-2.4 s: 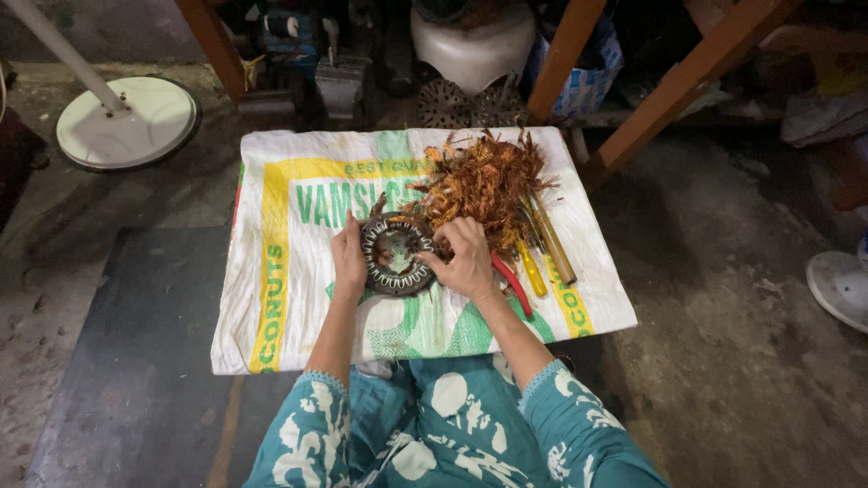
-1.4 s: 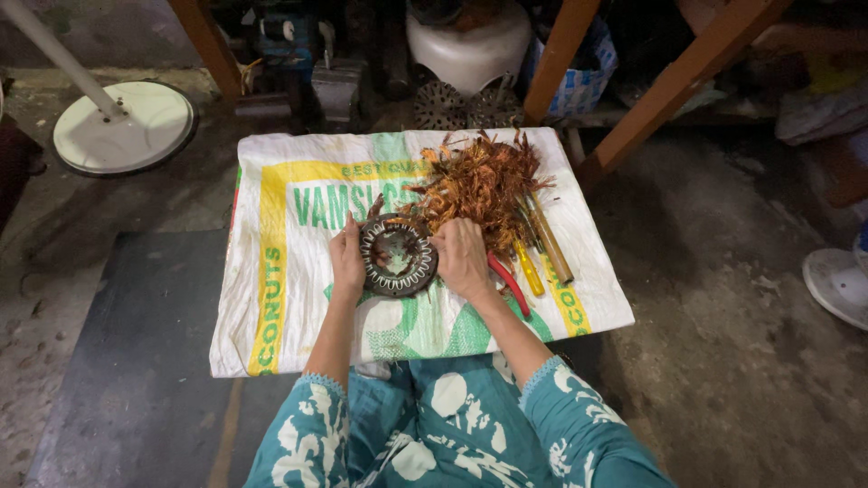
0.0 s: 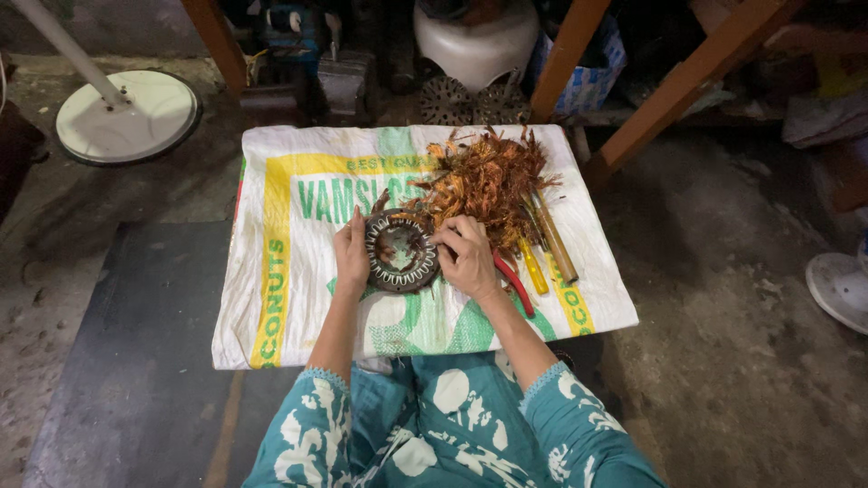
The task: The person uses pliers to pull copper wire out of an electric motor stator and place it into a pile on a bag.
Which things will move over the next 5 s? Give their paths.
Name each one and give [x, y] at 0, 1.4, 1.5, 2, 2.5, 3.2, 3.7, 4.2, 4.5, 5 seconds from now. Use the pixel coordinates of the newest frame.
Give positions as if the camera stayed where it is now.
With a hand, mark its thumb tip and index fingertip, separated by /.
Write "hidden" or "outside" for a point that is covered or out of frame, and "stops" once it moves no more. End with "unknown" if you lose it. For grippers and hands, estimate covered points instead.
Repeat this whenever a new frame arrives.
right hand: [441, 248]/[435, 243] [442, 199]/[449, 202] [443, 201]/[447, 201] [427, 275]/[440, 251] [437, 256]/[441, 253] [442, 251]/[448, 254] [388, 252]/[398, 253] [451, 192]/[456, 197] [446, 197]/[453, 193] [401, 296]/[404, 267]

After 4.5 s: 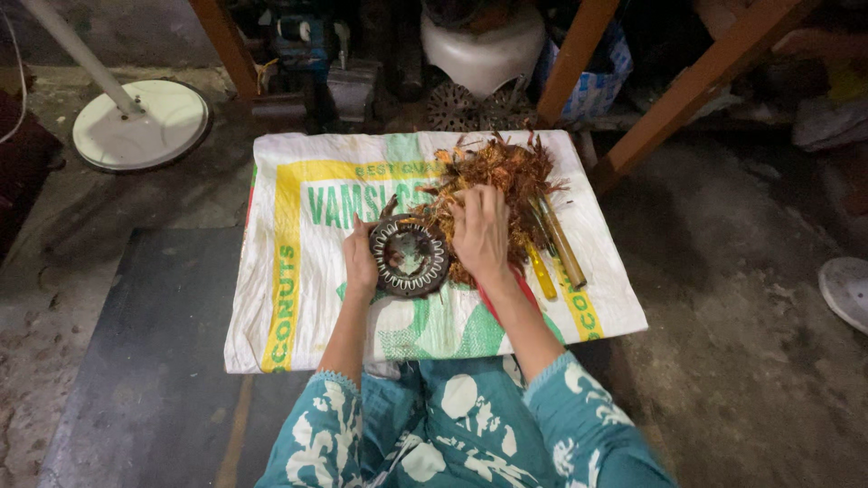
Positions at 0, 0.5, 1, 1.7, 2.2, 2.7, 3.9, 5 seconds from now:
ring-shaped motor stator: [408, 256] [408, 255] [408, 250] [392, 232] [393, 251] stops
red-handled pliers: [494, 287] [494, 287] [494, 287] [494, 287] [494, 287] [495, 268] [473, 281] [472, 273]
left hand: [355, 219]/[384, 227] [357, 217]/[388, 228] [361, 246]/[387, 239] [355, 204]/[374, 210] [345, 226]/[367, 230] [356, 235]/[375, 230] [355, 234]/[367, 230] [355, 234]/[368, 233]
right hand: [453, 202]/[461, 198] [409, 301]/[413, 273] [416, 288]/[424, 262] [440, 270]/[448, 243] [439, 269]/[446, 247] [457, 278]/[480, 260] [491, 304]/[490, 290] [488, 308]/[489, 283]

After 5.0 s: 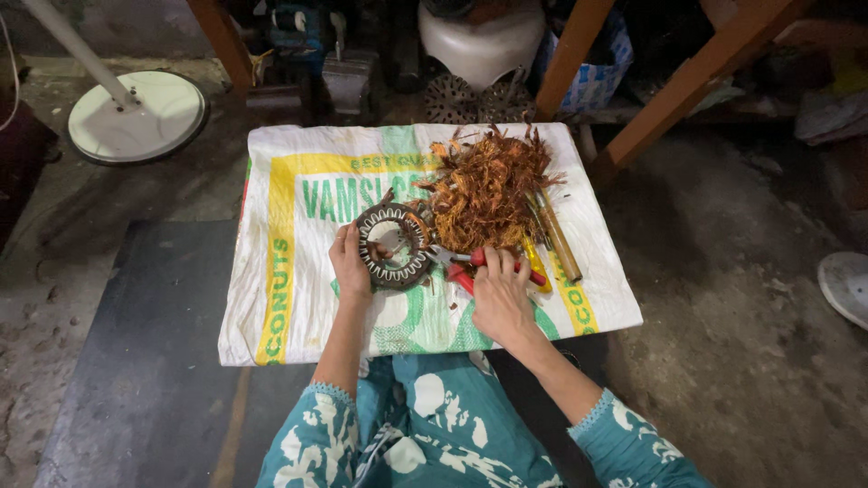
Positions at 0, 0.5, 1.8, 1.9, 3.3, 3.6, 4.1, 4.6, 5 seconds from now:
left hand: [352, 226]/[366, 225] [354, 225]/[366, 221] [358, 222]/[369, 225] [359, 222]/[369, 224] [362, 217]/[363, 219] [361, 208]/[361, 217] [365, 218]/[361, 216] stops
right hand: [486, 301]/[487, 276] [488, 288]/[490, 263] [499, 295]/[489, 290] [497, 295]/[488, 289] [480, 281]/[478, 265] [482, 277]/[481, 269] [495, 273]/[477, 275] [485, 287]/[484, 283] [482, 289]/[486, 264]

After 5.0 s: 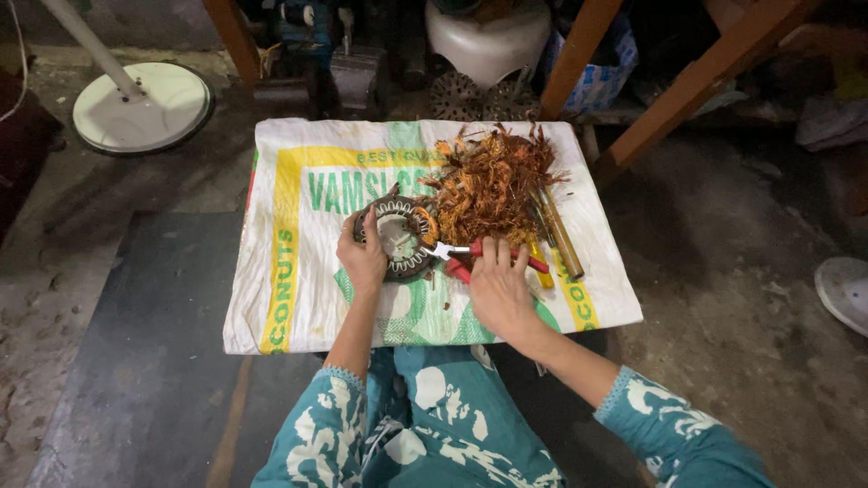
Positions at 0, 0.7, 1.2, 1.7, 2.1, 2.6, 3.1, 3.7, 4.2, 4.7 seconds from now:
red-handled pliers: [468, 259] [452, 264] [468, 268] [472, 249] [483, 244] [476, 269] [461, 254] [458, 239] [456, 235] [458, 246]
right hand: [484, 286]/[488, 262] [480, 289]/[479, 281] [489, 281]/[476, 280] [488, 251]/[480, 256] [497, 239]/[483, 245] [485, 304]/[474, 286] [454, 286]/[465, 268] [454, 267]/[463, 249] [461, 262]/[463, 242] [463, 270]/[460, 269]

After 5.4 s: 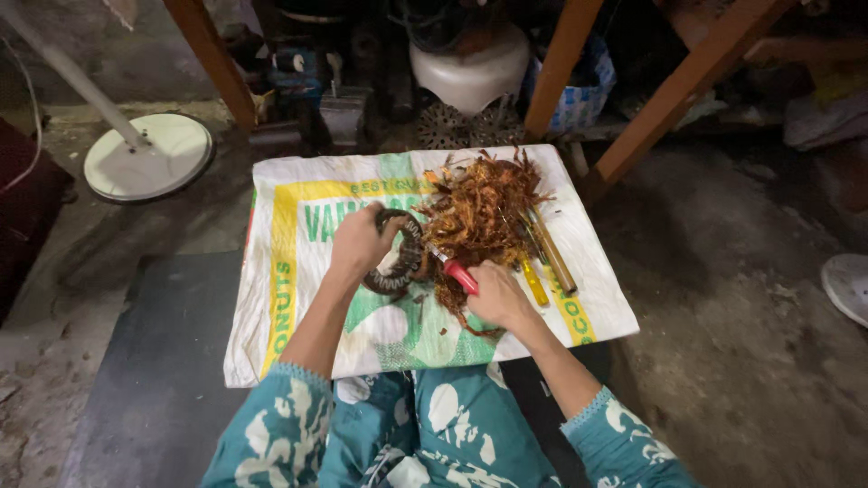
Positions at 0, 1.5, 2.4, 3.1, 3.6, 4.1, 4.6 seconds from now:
red-handled pliers: [460, 274] [460, 238] [461, 259] [459, 279] stops
left hand: [403, 221]/[383, 222] [417, 223]/[404, 207] [422, 225]/[408, 217] [424, 224]/[407, 218] [420, 233]/[401, 218] stops
right hand: [475, 295]/[473, 289] [463, 263]/[470, 248] [466, 275]/[473, 271] [461, 293]/[464, 284] stops

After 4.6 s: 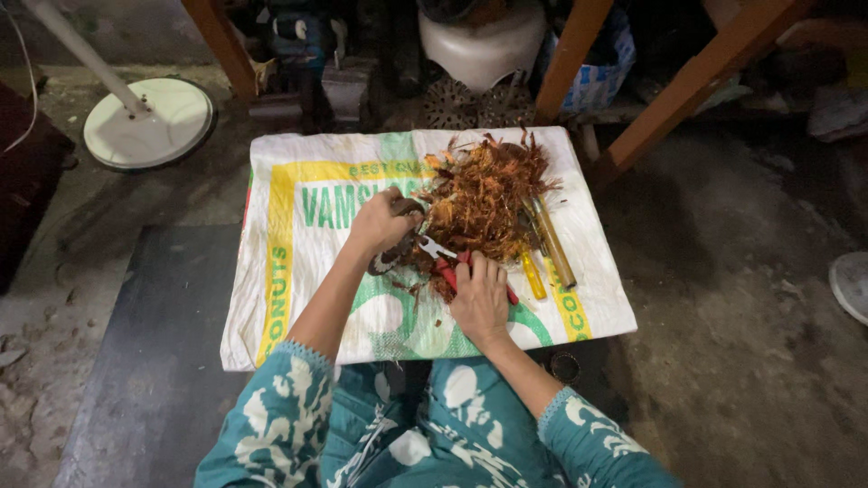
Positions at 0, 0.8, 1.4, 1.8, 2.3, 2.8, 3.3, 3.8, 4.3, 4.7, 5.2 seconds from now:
red-handled pliers: [454, 264] [453, 267] [455, 267] [453, 268] [458, 258] [458, 255] [457, 258] [454, 261] [448, 274] [455, 287] [440, 279]
left hand: [419, 218]/[402, 205] [420, 209]/[396, 212] [425, 204]/[403, 209] [429, 212]/[425, 216] [433, 210]/[410, 212] [434, 209]/[411, 215] [431, 207]/[404, 217] [431, 206]/[405, 214] [429, 221]/[407, 222] [429, 219]/[402, 222] [428, 214]/[398, 215]
right hand: [461, 283]/[462, 266] [459, 284]/[461, 267] [456, 284]/[462, 269] [459, 303]/[467, 270] [457, 281]/[469, 263] [456, 275]/[465, 249] [456, 277]/[469, 262] [455, 277]/[466, 270] [471, 293]/[468, 285] [460, 306]/[452, 299] [456, 303]/[455, 286]

